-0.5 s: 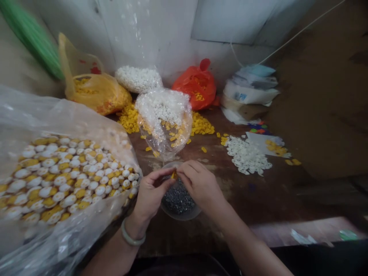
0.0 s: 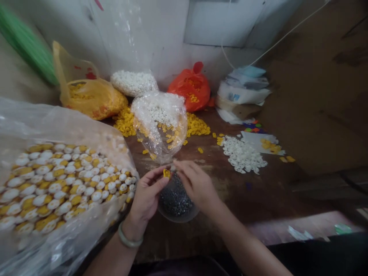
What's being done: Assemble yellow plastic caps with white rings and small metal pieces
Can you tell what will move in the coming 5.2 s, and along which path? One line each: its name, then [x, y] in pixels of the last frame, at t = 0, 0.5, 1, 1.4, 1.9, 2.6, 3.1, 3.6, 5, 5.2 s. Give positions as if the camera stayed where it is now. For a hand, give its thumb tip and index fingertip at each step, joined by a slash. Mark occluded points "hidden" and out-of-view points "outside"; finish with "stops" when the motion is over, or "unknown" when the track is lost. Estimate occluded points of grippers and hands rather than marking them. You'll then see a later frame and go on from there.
yellow plastic cap: [167, 173] [166, 175] [167, 177] [164, 176] [162, 174] [162, 177] [163, 177] [160, 173] [178, 188] [176, 188]
yellow plastic cap: [200, 150] [192, 158] [178, 172] [173, 169] [165, 172] [162, 176] [163, 175] [161, 172] hidden hidden
left hand: [169, 178]/[165, 167] [166, 177]/[162, 171] [165, 179]/[163, 171] [166, 179]/[161, 171] [165, 178]/[159, 173] [163, 179]/[159, 173] [162, 177]/[160, 172] [161, 173]/[157, 167] [171, 187]/[180, 188] [166, 189]/[177, 192]
right hand: [184, 168]/[174, 160] [200, 152]/[197, 150] [178, 169]/[174, 167] [173, 172]/[174, 165] [165, 176]/[167, 171] [162, 180]/[159, 167] [163, 178]/[161, 167] [234, 151]/[230, 152] [181, 184]/[177, 180] [178, 189]/[172, 188]

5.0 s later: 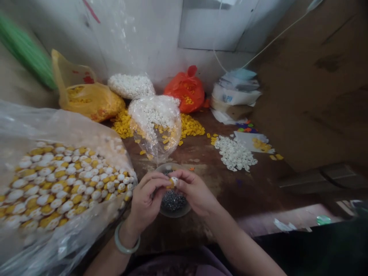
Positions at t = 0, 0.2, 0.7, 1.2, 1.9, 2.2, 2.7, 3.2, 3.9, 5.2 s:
yellow plastic cap: [171, 185] [169, 185] [157, 177] [153, 172] [149, 172] [151, 174] hidden hidden hidden hidden
white plastic ring: [174, 181] [170, 182] [159, 172] [155, 168] hidden hidden hidden hidden hidden hidden
left hand: [165, 184]/[172, 185] [160, 186]/[169, 188] [156, 177]/[158, 174] [154, 173]/[153, 169] [153, 173]/[151, 171] [155, 176]/[149, 174] [114, 171]/[118, 165] [113, 163]/[118, 155] [144, 160]/[148, 160] [164, 179]/[161, 163]
right hand: [173, 181]/[170, 179] [170, 186]/[166, 185] [164, 136]/[160, 136] [153, 135]/[154, 133] [161, 171]/[147, 169] [159, 171]/[149, 171] [161, 173]/[154, 165] [163, 178]/[160, 181] [173, 185]/[170, 189] [167, 168]/[165, 171]

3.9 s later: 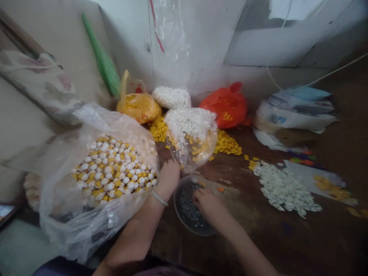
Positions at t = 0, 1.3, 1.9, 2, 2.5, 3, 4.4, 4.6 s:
yellow plastic cap: hidden [190, 183] [193, 184] [193, 182] [196, 191] [195, 191] [195, 193] [194, 193]
left hand: [172, 167]/[176, 167] [193, 191]/[191, 174] [196, 189]/[191, 175] [196, 189]/[190, 176] [197, 190]/[197, 186] [197, 192]/[196, 187] [196, 195]/[192, 189] [194, 195]/[190, 189]
right hand: [197, 201]/[193, 203] [198, 180]/[195, 183] [203, 186]/[198, 187] [201, 192]/[191, 189] [199, 192]/[195, 197] [206, 191]/[200, 190] [199, 187]/[194, 190] [197, 187]/[192, 191]

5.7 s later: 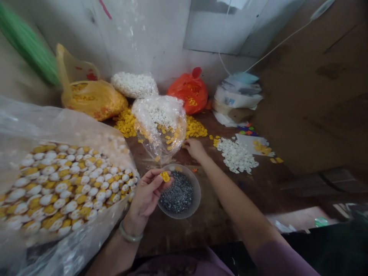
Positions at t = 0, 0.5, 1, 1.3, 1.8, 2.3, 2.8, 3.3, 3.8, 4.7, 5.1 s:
yellow plastic cap: [166, 177] [167, 177] [164, 177] [167, 180] [165, 179] [167, 177] [175, 183] [178, 188] [180, 186] [162, 176] [156, 171]
yellow plastic cap: hidden [169, 173] [164, 176] [167, 179] [165, 178] [168, 176] [176, 183] hidden hidden hidden hidden
white plastic ring: hidden hidden hidden hidden hidden hidden [206, 158] [180, 179] [181, 182] [164, 172] [158, 168]
left hand: [165, 177]/[162, 172] [168, 180]/[162, 175] [167, 180]/[161, 177] [168, 181]/[163, 177] [168, 181]/[162, 175] [167, 177]/[164, 171] [176, 186]/[172, 178] [175, 188]/[179, 188] [174, 189]/[181, 190] [164, 178]/[164, 171] [159, 171]/[158, 167]
right hand: [185, 147]/[183, 146] [171, 174]/[170, 177] [168, 178]/[166, 185] [165, 181]/[163, 173] [164, 182]/[159, 170] [226, 160]/[224, 159] [205, 157]/[203, 155] [182, 180]/[177, 175] [183, 184]/[178, 175] [169, 145]/[163, 142] unknown

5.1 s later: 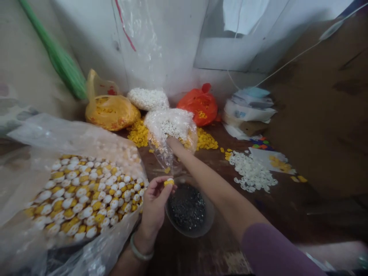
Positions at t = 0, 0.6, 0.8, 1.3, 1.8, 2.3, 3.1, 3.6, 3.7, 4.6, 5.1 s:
small white plastic piece: hidden [174, 180] [178, 185] [175, 188] [167, 179] hidden hidden hidden hidden hidden hidden
yellow plastic cap: hidden hidden hidden hidden hidden hidden hidden hidden [146, 152] [159, 166] [167, 174]
left hand: [172, 183]/[170, 179] [172, 186]/[169, 180] [172, 187]/[170, 182] [177, 191]/[173, 185] [160, 179]/[161, 173] [150, 177]/[155, 175] [151, 178]/[157, 197] [157, 178]/[161, 192] [158, 179]/[162, 192] [157, 179]/[161, 186] [160, 178]/[162, 177]

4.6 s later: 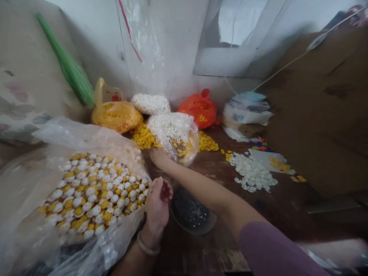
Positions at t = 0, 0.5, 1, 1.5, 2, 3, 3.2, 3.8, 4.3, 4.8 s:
yellow plastic cap: [164, 166] [171, 173] [172, 182] [179, 187] [179, 186] [177, 184] [178, 184] [185, 192] stops
left hand: [162, 178]/[166, 185] [165, 178]/[166, 177] [171, 181]/[168, 177] [178, 187]/[175, 182] [175, 183]/[173, 184] [178, 186]/[176, 180] [178, 185]/[176, 180] [185, 193]/[182, 187] [183, 192]/[182, 187] [185, 195]/[180, 189]
right hand: [151, 158]/[150, 157] [171, 170]/[166, 164] [190, 189]/[187, 190] [189, 194]/[187, 197] [190, 193]/[186, 194] [189, 196]/[187, 198] [189, 194]/[187, 196] [186, 184]/[186, 190] stops

